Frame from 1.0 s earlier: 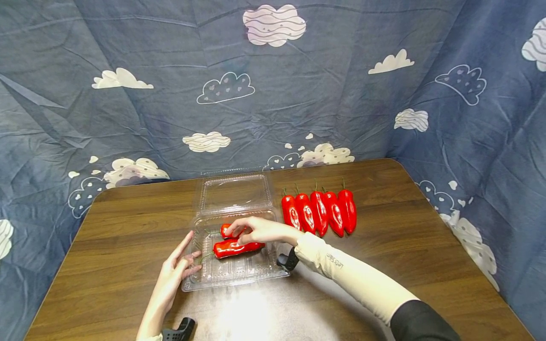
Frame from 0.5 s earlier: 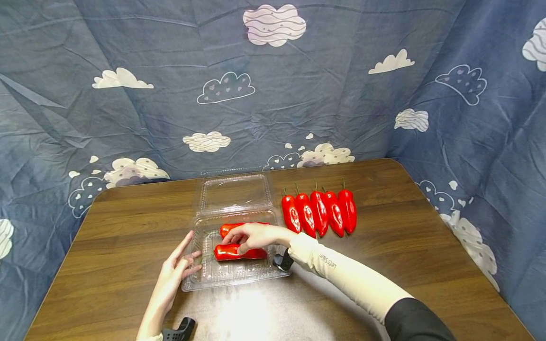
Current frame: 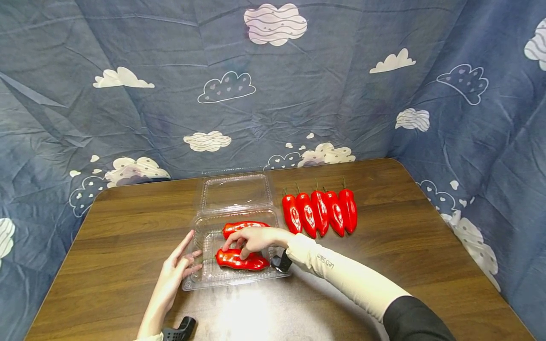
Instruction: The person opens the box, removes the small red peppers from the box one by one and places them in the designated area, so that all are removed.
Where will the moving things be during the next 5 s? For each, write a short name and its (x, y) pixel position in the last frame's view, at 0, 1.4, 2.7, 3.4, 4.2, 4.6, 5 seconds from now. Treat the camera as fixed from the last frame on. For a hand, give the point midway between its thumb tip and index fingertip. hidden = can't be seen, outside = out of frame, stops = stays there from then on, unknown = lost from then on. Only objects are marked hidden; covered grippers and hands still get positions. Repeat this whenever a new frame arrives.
red pepper: (241, 260) (242, 259) (268, 231) (289, 222) (310, 216) (319, 214) (329, 213)
right hand: (242, 254) (243, 254) (269, 221) (292, 212) (314, 205) (323, 203) (332, 204)

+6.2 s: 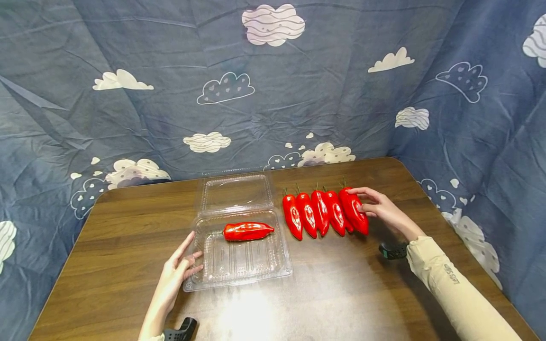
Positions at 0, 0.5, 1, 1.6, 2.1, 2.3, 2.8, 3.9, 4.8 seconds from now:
red pepper: (354, 210) (365, 208) stops
right hand: (359, 200) (370, 197) (373, 199) (372, 197) (377, 190) (369, 189) (351, 189) (305, 194) (275, 206)

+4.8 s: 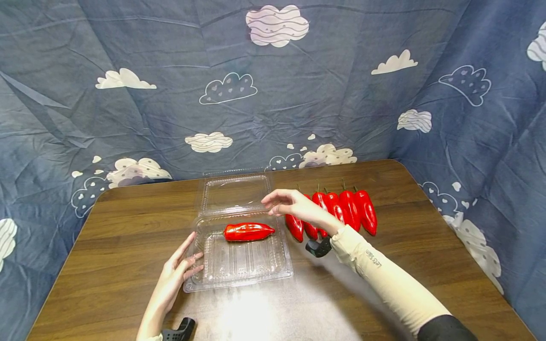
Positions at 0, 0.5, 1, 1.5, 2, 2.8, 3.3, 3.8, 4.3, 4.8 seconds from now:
red pepper: (249, 232) (249, 232) (249, 232) (246, 234) (245, 236) (246, 239) (245, 241) (248, 235) (259, 228) (273, 219)
right hand: (276, 207) (261, 217) (255, 220) (253, 227) (248, 233) (247, 240) (249, 239) (253, 233) (264, 223) (278, 213)

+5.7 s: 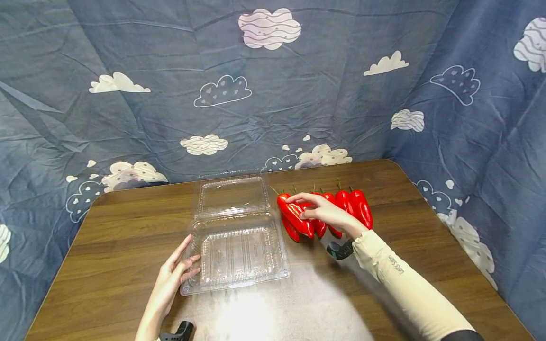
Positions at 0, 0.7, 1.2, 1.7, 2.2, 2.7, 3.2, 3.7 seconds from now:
red pepper: (295, 215) (316, 213) (328, 212) (340, 209) (352, 209) (361, 208) (374, 205) hidden
right hand: (301, 208) (321, 205) (333, 205) (346, 201) (358, 200) (366, 199) (379, 195) unknown

